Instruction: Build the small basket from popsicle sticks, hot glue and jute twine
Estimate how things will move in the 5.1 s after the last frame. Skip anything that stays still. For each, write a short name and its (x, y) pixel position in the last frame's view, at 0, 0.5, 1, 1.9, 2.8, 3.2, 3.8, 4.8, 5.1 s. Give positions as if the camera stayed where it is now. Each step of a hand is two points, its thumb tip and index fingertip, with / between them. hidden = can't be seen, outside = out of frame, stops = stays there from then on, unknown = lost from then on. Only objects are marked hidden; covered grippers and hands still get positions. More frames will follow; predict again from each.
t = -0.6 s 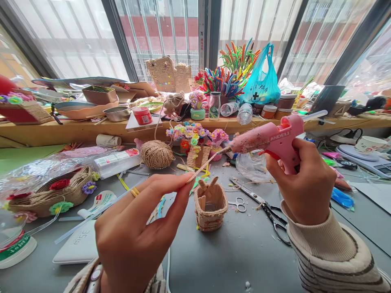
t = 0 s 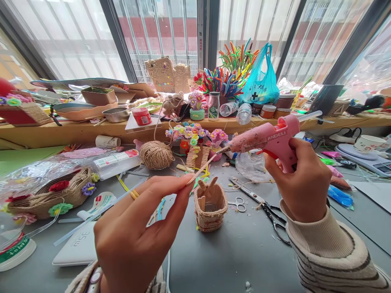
pink hot glue gun: (271, 139) (267, 139) (257, 145) (237, 168) (239, 171) stops
wooden popsicle stick: (205, 164) (185, 151) (164, 137) (181, 143) (233, 170) (237, 172) (252, 164) (209, 197) (208, 197)
right hand: (267, 155)/(279, 140) (261, 154)/(273, 142) (254, 156)/(265, 146) (238, 172)/(242, 167) (272, 167)/(271, 163) (273, 172)/(275, 170) (279, 160)/(284, 161) (216, 190)/(218, 193) (214, 190)/(216, 196)

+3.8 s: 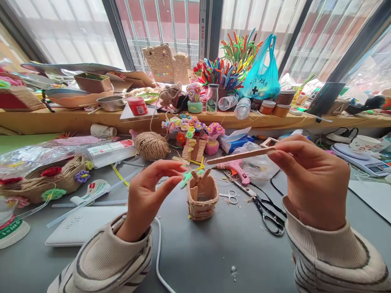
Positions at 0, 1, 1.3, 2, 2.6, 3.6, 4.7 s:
wooden popsicle stick: (241, 155) (200, 188) stops
left hand: (183, 177)/(184, 168) (194, 186)/(197, 187) (193, 187)/(196, 192) (189, 186)/(194, 192) (190, 188)/(194, 193) (192, 189)/(192, 196) (192, 189)/(191, 197)
right hand: (267, 153)/(271, 153) (207, 181)/(209, 185) (205, 182)/(207, 187) (201, 181)/(206, 189) (202, 185)/(204, 190) (200, 182)/(205, 190) (199, 183)/(204, 190)

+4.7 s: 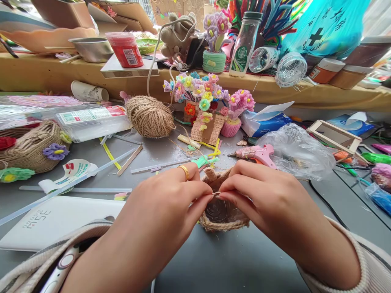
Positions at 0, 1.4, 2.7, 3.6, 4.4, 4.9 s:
left hand: (207, 193)/(205, 205) (206, 193)/(206, 205) (198, 186)/(197, 193) (197, 190)/(189, 202) (196, 193)/(189, 208) (197, 193)/(189, 208)
right hand: (222, 189)/(226, 195) (226, 196)/(229, 204) (227, 196)/(224, 201) (224, 196)/(223, 204) (223, 198)/(221, 203) (222, 199)/(220, 204)

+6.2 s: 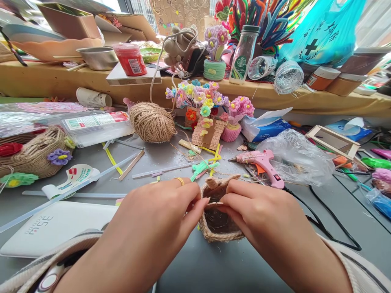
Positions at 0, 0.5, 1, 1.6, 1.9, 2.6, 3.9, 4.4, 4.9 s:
wooden popsicle stick: (214, 204) (215, 204) (214, 204) (214, 204) (215, 204) (216, 206) (223, 233) (242, 266) (222, 231)
small jute twine basket: (222, 216) (222, 216) (222, 216) (222, 216) (222, 216) (222, 216) (229, 230) (236, 256) (230, 229)
left hand: (197, 200)/(190, 213) (198, 198)/(191, 212) (199, 195)/(192, 210) (199, 198)/(192, 213) (198, 197)/(191, 212) (195, 192)/(192, 194) (172, 282)/(211, 248) unknown
right hand: (225, 203)/(224, 211) (225, 204)/(223, 211) (225, 201)/(224, 210) (223, 202)/(223, 212) (223, 202)/(224, 211) (257, 188)/(254, 194) (274, 215)/(240, 209) (300, 245)/(254, 239) (294, 237)/(254, 228)

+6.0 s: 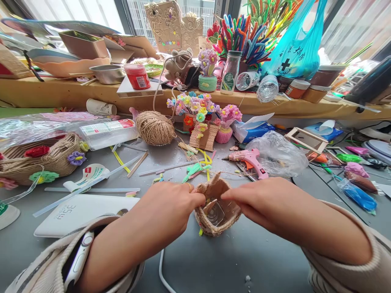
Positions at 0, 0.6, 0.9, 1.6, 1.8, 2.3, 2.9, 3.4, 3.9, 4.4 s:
wooden popsicle stick: (211, 205) (214, 209) (213, 210) (213, 210) (213, 209) (214, 209) (215, 214) stops
small jute twine basket: (218, 210) (218, 214) (218, 215) (218, 216) (218, 215) (218, 216) (221, 221) stops
left hand: (180, 202)/(197, 210) (186, 207)/(206, 214) (185, 209)/(207, 213) (184, 208)/(205, 214) (185, 207)/(206, 214) (186, 207)/(208, 216) (184, 213)/(205, 222) (181, 218)/(206, 224) (184, 218)/(204, 227) (184, 214)/(207, 222)
right hand: (242, 201)/(226, 202) (218, 208)/(218, 209) (216, 207)/(218, 211) (214, 210)/(217, 210) (217, 209)/(217, 207) (217, 207)/(220, 210) (220, 209)/(223, 214) (221, 209)/(225, 217) stops

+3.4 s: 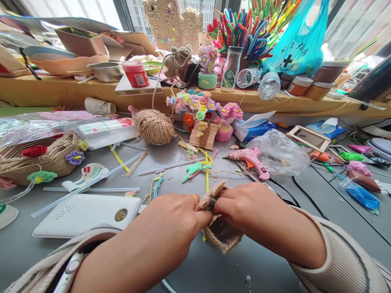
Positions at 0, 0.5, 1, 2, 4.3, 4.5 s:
wooden popsicle stick: (216, 216) (216, 217) (214, 215) (205, 204) stops
small jute twine basket: (222, 225) (222, 225) (221, 223) (213, 209) stops
left hand: (181, 219)/(206, 225) (184, 218)/(204, 227) (183, 215)/(207, 222) (166, 186)/(192, 194) unknown
right hand: (221, 209)/(225, 217) (223, 210)/(225, 219) (222, 211)/(224, 218) (251, 175)/(246, 176) (232, 138)/(233, 132) (238, 128)/(240, 123)

